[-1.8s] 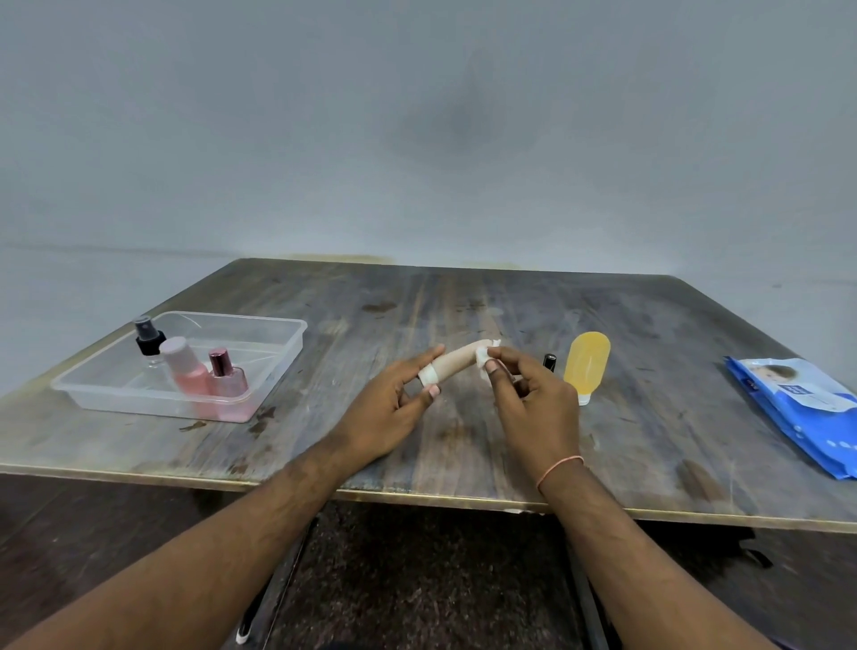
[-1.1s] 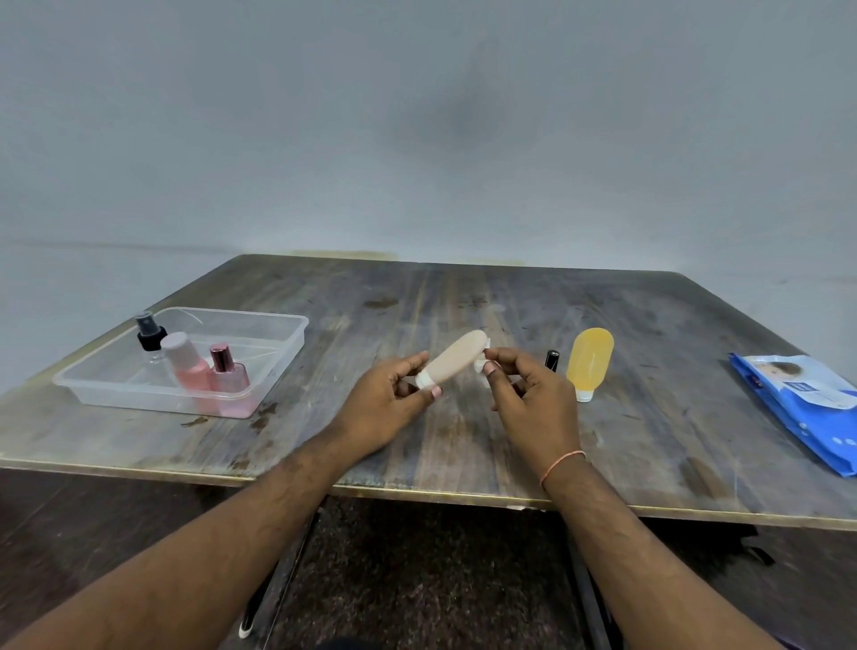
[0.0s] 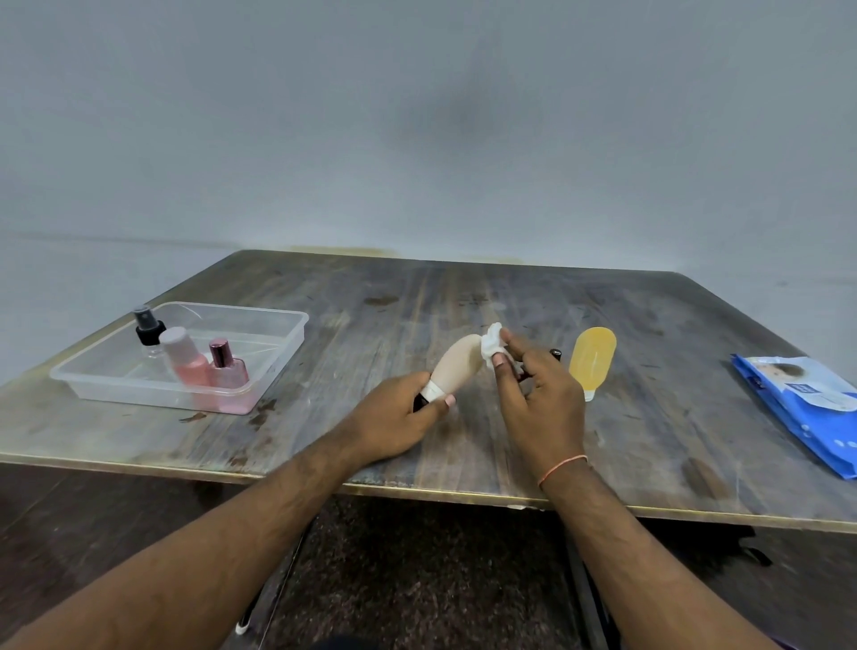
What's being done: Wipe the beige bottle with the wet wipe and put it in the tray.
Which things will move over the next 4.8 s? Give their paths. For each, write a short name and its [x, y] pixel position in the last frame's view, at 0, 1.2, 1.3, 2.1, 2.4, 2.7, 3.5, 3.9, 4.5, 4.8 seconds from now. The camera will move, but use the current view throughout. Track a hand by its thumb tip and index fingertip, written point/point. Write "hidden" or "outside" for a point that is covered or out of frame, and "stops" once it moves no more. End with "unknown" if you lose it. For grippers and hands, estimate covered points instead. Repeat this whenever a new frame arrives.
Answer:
beige squeeze bottle: [454, 367] [459, 381] [456, 381] [452, 368] [453, 369] [448, 367] [454, 377] [455, 378] [458, 372] [442, 390]
white wet wipe: [493, 343] [481, 356] [477, 357] [477, 355] [486, 352] [465, 362] [477, 355] [486, 357] [437, 388] [452, 380]
left hand: [450, 398]/[442, 403] [452, 407]/[445, 402] [453, 404]/[445, 403] [447, 397]/[448, 399] [447, 401]/[445, 403] [447, 398]/[444, 399] [450, 408]/[447, 402] [444, 401]/[450, 375] [420, 400]/[436, 343] [418, 398]/[441, 349]
right hand: [502, 357]/[505, 329] [500, 369]/[493, 351] [491, 371]/[484, 353] [500, 367]/[491, 351] [501, 364]/[496, 349] [482, 375]/[474, 359] [494, 369]/[490, 352] [498, 369]/[495, 352] [454, 401]/[440, 388] [467, 384]/[463, 374]

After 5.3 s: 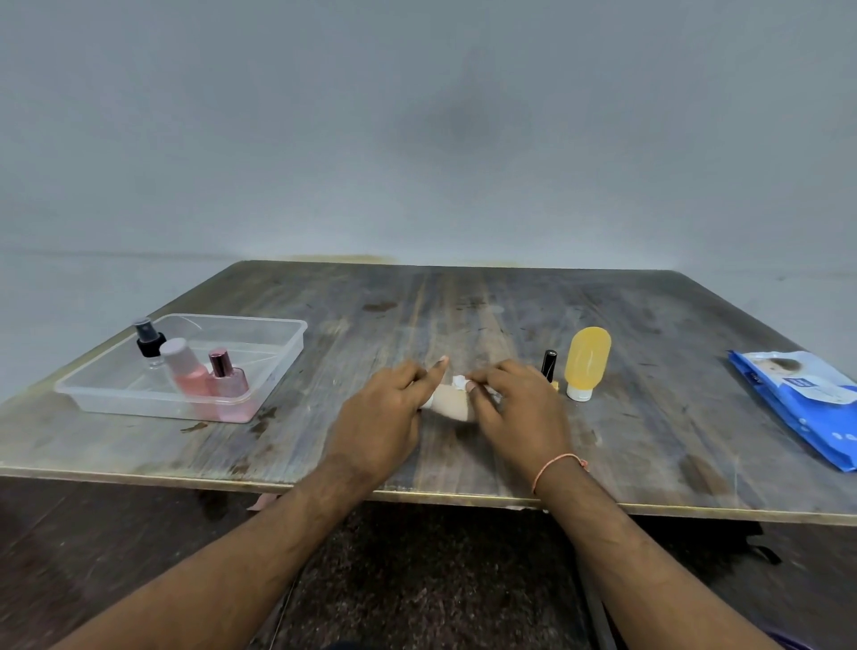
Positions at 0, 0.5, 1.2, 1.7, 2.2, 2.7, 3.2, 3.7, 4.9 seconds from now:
beige squeeze bottle: [451, 403] [439, 421] [399, 369] [443, 384] [440, 375] [451, 394] [442, 372] [445, 373] [222, 289]
white wet wipe: [461, 383] [432, 409] [444, 397] [464, 369] [455, 415] [463, 367] [481, 369] [465, 430] hidden
left hand: [411, 408]/[441, 356] [402, 405]/[435, 354] [371, 397]/[387, 347] [454, 424]/[450, 411] [445, 423]/[440, 429] [459, 432]/[431, 439] [446, 414]/[428, 425] [444, 414]/[441, 424] [216, 302]/[217, 275]
right hand: [473, 385]/[467, 379] [444, 409]/[435, 401] [453, 395]/[447, 392] [477, 370]/[476, 363] [441, 410]/[436, 405] [476, 371]/[476, 363] [489, 366]/[488, 369] [459, 385]/[459, 382] [254, 290]/[255, 278]

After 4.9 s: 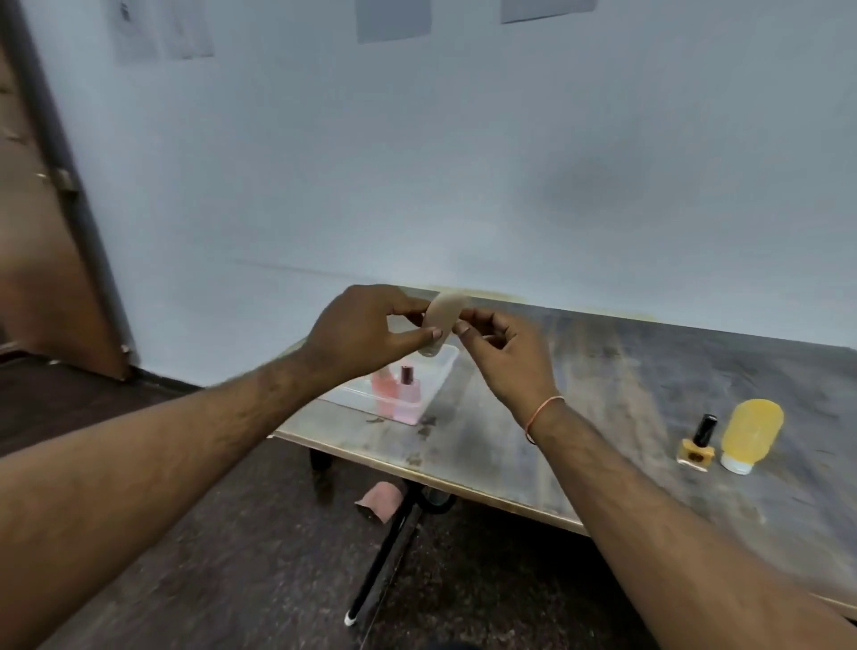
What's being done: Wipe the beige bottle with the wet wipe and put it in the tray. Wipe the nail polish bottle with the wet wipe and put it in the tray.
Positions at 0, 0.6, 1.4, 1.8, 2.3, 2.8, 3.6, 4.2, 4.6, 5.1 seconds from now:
beige squeeze bottle: [441, 320] [332, 306] [340, 362] stops
white wet wipe: hidden hidden hidden hidden hidden hidden [610, 451] [609, 451] [676, 481] [733, 473]
left hand: [440, 330]/[438, 309] [329, 307]/[329, 300] [333, 365]/[318, 383] [338, 365]/[325, 380] [334, 361]/[305, 313] [479, 399]/[478, 331] [604, 460]/[608, 441] [594, 432]/[594, 438] [603, 444]/[609, 440] [700, 462]/[684, 436]
right hand: [460, 323]/[459, 314] [348, 269]/[347, 302] [341, 308]/[348, 354] [347, 310]/[349, 350] [371, 297]/[374, 328] [509, 365]/[500, 339] [609, 459]/[612, 430] [622, 448]/[626, 444] [690, 478]/[689, 469] [750, 465]/[742, 457]

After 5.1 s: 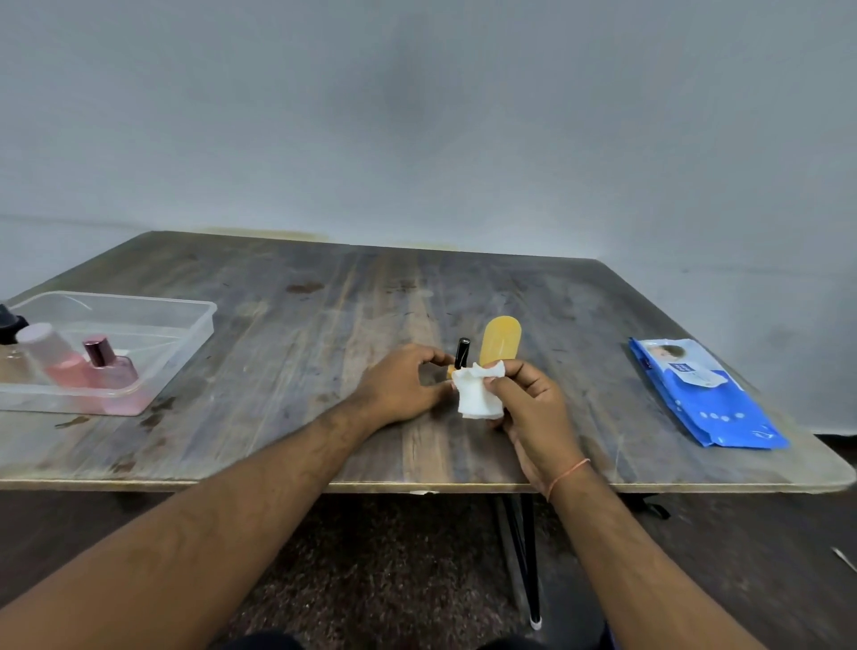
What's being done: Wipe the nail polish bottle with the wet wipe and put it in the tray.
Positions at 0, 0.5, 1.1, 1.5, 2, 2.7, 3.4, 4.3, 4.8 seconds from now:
white wet wipe: [478, 391] [460, 402] [376, 348] [356, 349] [356, 348] [348, 358] [369, 364] stops
yellow nail polish bottle with black cap: [459, 363] [401, 350] [337, 373] [336, 381] [337, 385] [335, 387] [336, 391] [349, 422] [340, 410]
left hand: [459, 385]/[452, 362] [400, 370]/[401, 355] [339, 394]/[339, 385] [342, 393]/[338, 384] [341, 398]/[340, 387] [341, 398]/[342, 388] [343, 412]/[325, 397] [337, 426]/[358, 395] [340, 425]/[350, 400]
right hand: [488, 382]/[482, 375] [467, 391]/[464, 386] [382, 346]/[385, 339] [365, 364]/[364, 353] [368, 365]/[363, 354] [355, 379]/[357, 372] [378, 364]/[380, 362] stops

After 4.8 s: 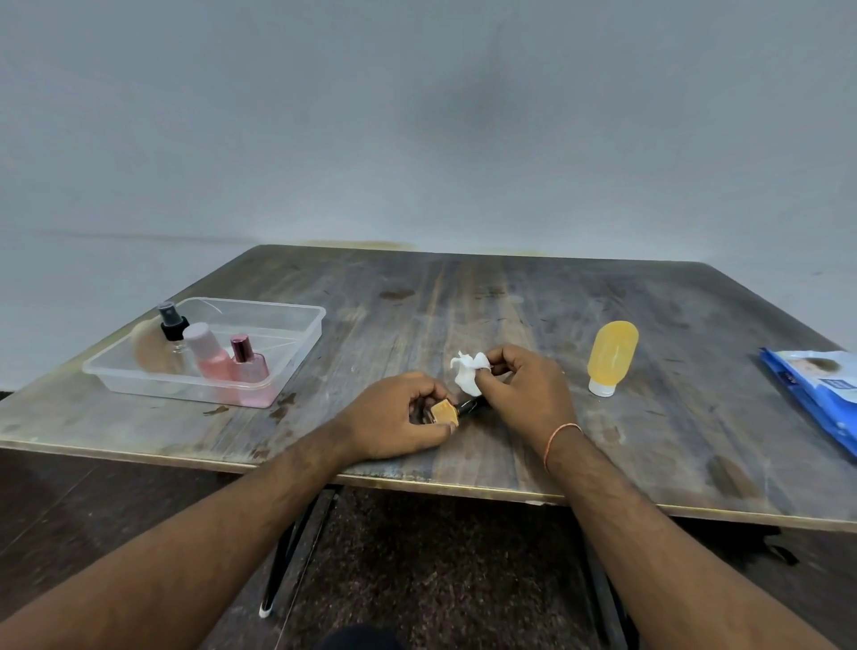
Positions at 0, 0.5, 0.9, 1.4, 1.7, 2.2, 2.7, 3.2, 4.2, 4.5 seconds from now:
white wet wipe: [469, 371] [482, 354] [457, 371] [465, 357] [461, 354] [461, 349] [460, 359] [446, 368] [446, 366] [452, 381]
yellow nail polish bottle with black cap: [451, 411] [440, 383] [437, 384] [440, 383] [438, 381] [441, 377] [440, 389] [427, 391] [429, 389] [435, 371]
left hand: [448, 427]/[456, 403] [445, 395]/[442, 377] [443, 392]/[441, 381] [442, 391]/[441, 390] [441, 383]/[437, 389] [442, 387]/[437, 388] [439, 400]/[426, 394] [436, 397]/[423, 392] [439, 399]/[422, 398] [435, 387]/[421, 390]
right hand: [480, 372]/[480, 371] [489, 353]/[493, 355] [460, 376]/[453, 366] [476, 367]/[462, 351] [470, 375]/[460, 360] [473, 364]/[469, 354] [475, 369]/[469, 357] [453, 394]/[445, 383] [457, 388]/[450, 380] [453, 394]/[452, 390]

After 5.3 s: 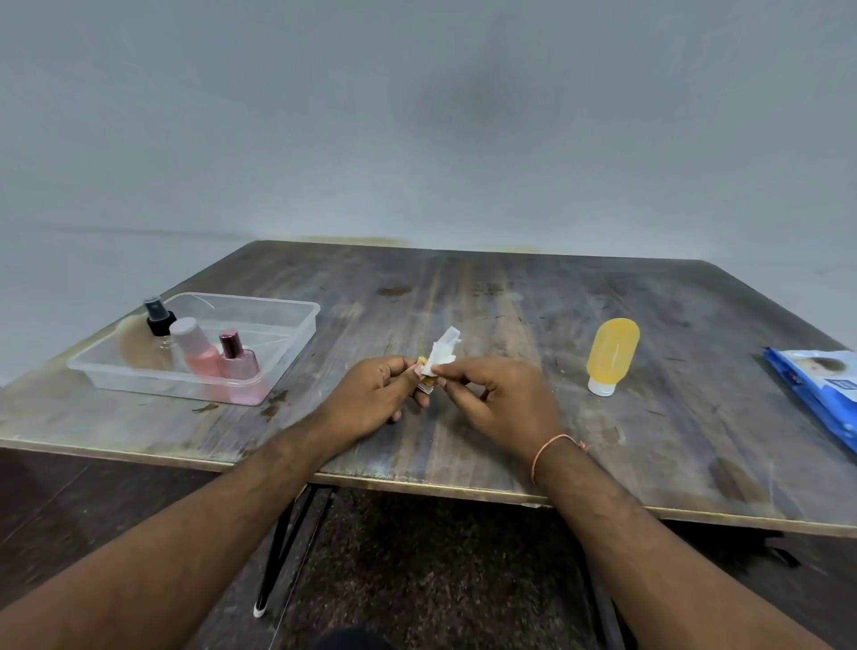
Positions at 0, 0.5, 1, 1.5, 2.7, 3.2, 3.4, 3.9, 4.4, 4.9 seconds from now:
white wet wipe: [442, 351] [431, 350] [431, 359] [441, 370] [433, 385] [441, 376] [442, 371] [447, 372] [464, 349] [466, 346]
yellow nail polish bottle with black cap: [427, 374] [425, 342] [427, 338] [441, 350] [437, 357] [442, 355] [444, 352] [446, 358] [438, 368] [439, 368]
left hand: [421, 365]/[434, 376] [408, 355]/[426, 360] [411, 357]/[425, 357] [426, 379]/[435, 370] [457, 414]/[455, 392] [420, 350]/[430, 410] [414, 355]/[438, 350] [433, 380]/[450, 356] [436, 377]/[445, 369] [433, 380]/[446, 374]
right hand: [449, 378]/[438, 364] [450, 379]/[442, 367] [454, 363]/[449, 354] [447, 375]/[454, 354] [437, 387]/[443, 365] [441, 372]/[443, 376] [445, 367]/[444, 372] [445, 370]/[452, 369] [467, 349]/[467, 340] [467, 346]/[468, 337]

